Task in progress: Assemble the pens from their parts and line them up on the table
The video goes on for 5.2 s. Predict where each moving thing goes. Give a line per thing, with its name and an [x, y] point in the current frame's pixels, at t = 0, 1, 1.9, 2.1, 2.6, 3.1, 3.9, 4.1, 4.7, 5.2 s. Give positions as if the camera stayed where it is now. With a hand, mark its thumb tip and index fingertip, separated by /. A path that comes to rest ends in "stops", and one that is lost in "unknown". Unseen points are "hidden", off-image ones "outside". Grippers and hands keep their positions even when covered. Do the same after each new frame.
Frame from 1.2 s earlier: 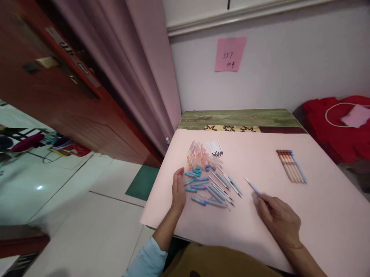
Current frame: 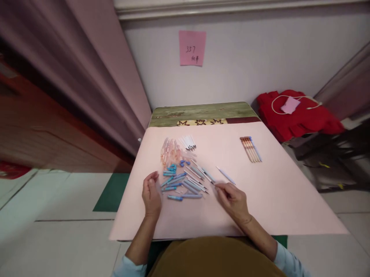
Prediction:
blue pen cap: hidden hidden [185, 170] [193, 188] [198, 190] [199, 190] [200, 195] [206, 199] [201, 196] [199, 192]
left hand: [150, 180]/[155, 174] [182, 179]/[183, 177] [189, 175]/[188, 170] [190, 182]/[190, 181] [198, 190]/[193, 186] [195, 190]/[192, 187] [193, 190]/[195, 191] [191, 188]/[196, 190] [197, 194]/[198, 193] [195, 192]/[195, 189]
right hand: [219, 190]/[216, 187] [234, 182]/[234, 179] [236, 182]/[234, 176] [210, 195]/[208, 188] [205, 195]/[204, 191] [206, 195]/[206, 192] [202, 199]/[199, 195] [204, 201]/[201, 197] [201, 199]/[200, 195] [207, 198]/[205, 195]

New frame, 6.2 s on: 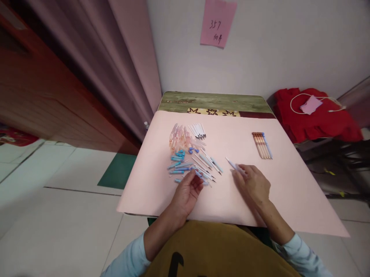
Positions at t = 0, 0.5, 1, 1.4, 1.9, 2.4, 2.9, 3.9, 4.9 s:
light blue pen body with refill: [234, 166] [229, 170] [220, 174] [218, 175] [218, 173] [217, 171] [214, 171] [209, 179] [211, 179]
blue pen cap: [197, 173] [194, 162] [197, 160] [194, 161] [199, 163] [200, 161] [197, 161] [196, 168] [203, 168]
left hand: [195, 171]/[196, 173] [192, 161]/[193, 162] [196, 160]/[196, 161] [195, 159]/[194, 160] [204, 163]/[202, 164] [207, 163]/[206, 164] [201, 161]/[201, 164] [205, 173]/[204, 174] [211, 172]/[211, 176]
right hand: [236, 170]/[239, 167] [231, 174]/[231, 171] [221, 175]/[220, 172] [220, 176]/[219, 174] [220, 176]/[220, 173] [220, 173]/[221, 171] [218, 176]/[220, 177] [211, 183]/[215, 187] [213, 184]/[211, 186]

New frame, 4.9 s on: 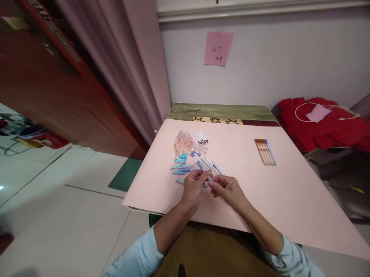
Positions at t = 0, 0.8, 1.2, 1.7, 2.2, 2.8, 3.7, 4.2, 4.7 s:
light blue pen body with refill: [209, 178] [224, 162] [209, 180] [208, 183] [207, 186] [206, 185] [206, 187] [207, 188] [229, 176]
blue pen cap: [202, 167] [219, 154] [201, 168] [201, 174] [200, 176] [199, 177] [200, 178] [200, 177] [224, 166]
small blue pen topper: [198, 155] [195, 155] [193, 155] [196, 167] [195, 168] [194, 170] [196, 171] [196, 170] [221, 157]
left hand: [208, 171]/[209, 175] [200, 155]/[202, 156] [196, 159]/[196, 159] [193, 166]/[192, 164] [192, 168]/[192, 166] [193, 168]/[192, 167] [196, 168]/[196, 168] [197, 169]/[197, 171] [180, 168]/[181, 164]
right hand: [210, 182]/[209, 185] [228, 168]/[227, 168] [214, 190]/[213, 190] [213, 193]/[212, 195] [211, 195]/[211, 197] [210, 195]/[212, 189] [210, 194]/[211, 196] [210, 195]/[211, 196] [233, 184]/[233, 183]

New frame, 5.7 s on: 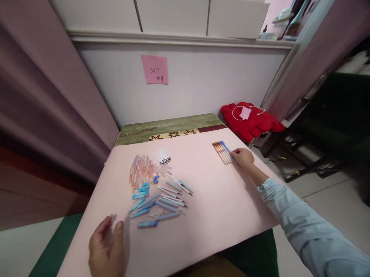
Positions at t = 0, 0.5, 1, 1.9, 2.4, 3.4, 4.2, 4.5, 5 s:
turquoise pen cap: hidden hidden [139, 209] [139, 209] [140, 209] [133, 205] [163, 191] [145, 193] [124, 204]
left hand: [122, 222]/[110, 218] [122, 222]/[111, 217] [122, 225]/[112, 221] [120, 205]/[122, 203] [128, 214]/[132, 213] [128, 215]/[129, 212] [166, 201]/[161, 187] [152, 199]/[147, 198] [132, 209]/[124, 207]
right hand: [232, 153]/[234, 155] [233, 151]/[233, 154] [207, 161]/[205, 162] [192, 178]/[191, 180] stops

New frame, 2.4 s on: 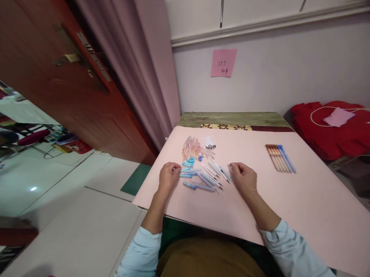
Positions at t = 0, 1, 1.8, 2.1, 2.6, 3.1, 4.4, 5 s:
turquoise pen cap: [184, 171] [181, 166] [205, 163] [192, 159] [177, 162] [179, 163] [183, 169] [185, 170]
light blue pen barrel: [206, 189] [206, 189] [206, 189] [206, 189] [206, 189] [206, 189] [223, 172] [229, 169]
left hand: [178, 169]/[180, 170] [178, 169]/[179, 168] [207, 169]/[204, 160] [198, 165]/[193, 163] [181, 167]/[176, 164] [179, 170]/[179, 165] stops
right hand: [233, 165]/[231, 167] [233, 165]/[231, 167] [233, 163]/[230, 165] [231, 164]/[228, 167] [233, 166]/[231, 168] [230, 177]/[231, 176] [223, 177]/[223, 175] [228, 176]/[228, 171]

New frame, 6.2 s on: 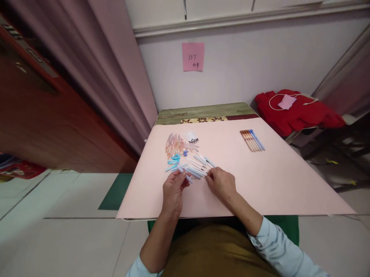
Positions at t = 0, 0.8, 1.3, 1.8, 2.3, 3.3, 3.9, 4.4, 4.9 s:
light blue pen barrel: [186, 175] [204, 185] [208, 182] [207, 182] [204, 182] [218, 158] [216, 156] [217, 155] [221, 158]
white pen refill: [202, 171] [227, 153] [217, 166] [214, 168] [203, 175] [213, 152] [212, 151] [213, 150] [215, 154]
left hand: [187, 173]/[185, 171] [207, 184]/[206, 180] [210, 187]/[211, 183] [208, 186]/[209, 181] [207, 181]/[206, 178] [171, 173]/[170, 173] [173, 176]/[173, 175] [167, 178]/[166, 176] [167, 178]/[166, 177]
right hand: [208, 176]/[209, 179] [217, 165]/[216, 165] [211, 177]/[211, 177] [212, 179]/[209, 179] [215, 173]/[211, 168] [220, 160]/[220, 158] [219, 161]/[220, 159] [221, 160]/[221, 159] [226, 161]/[226, 160]

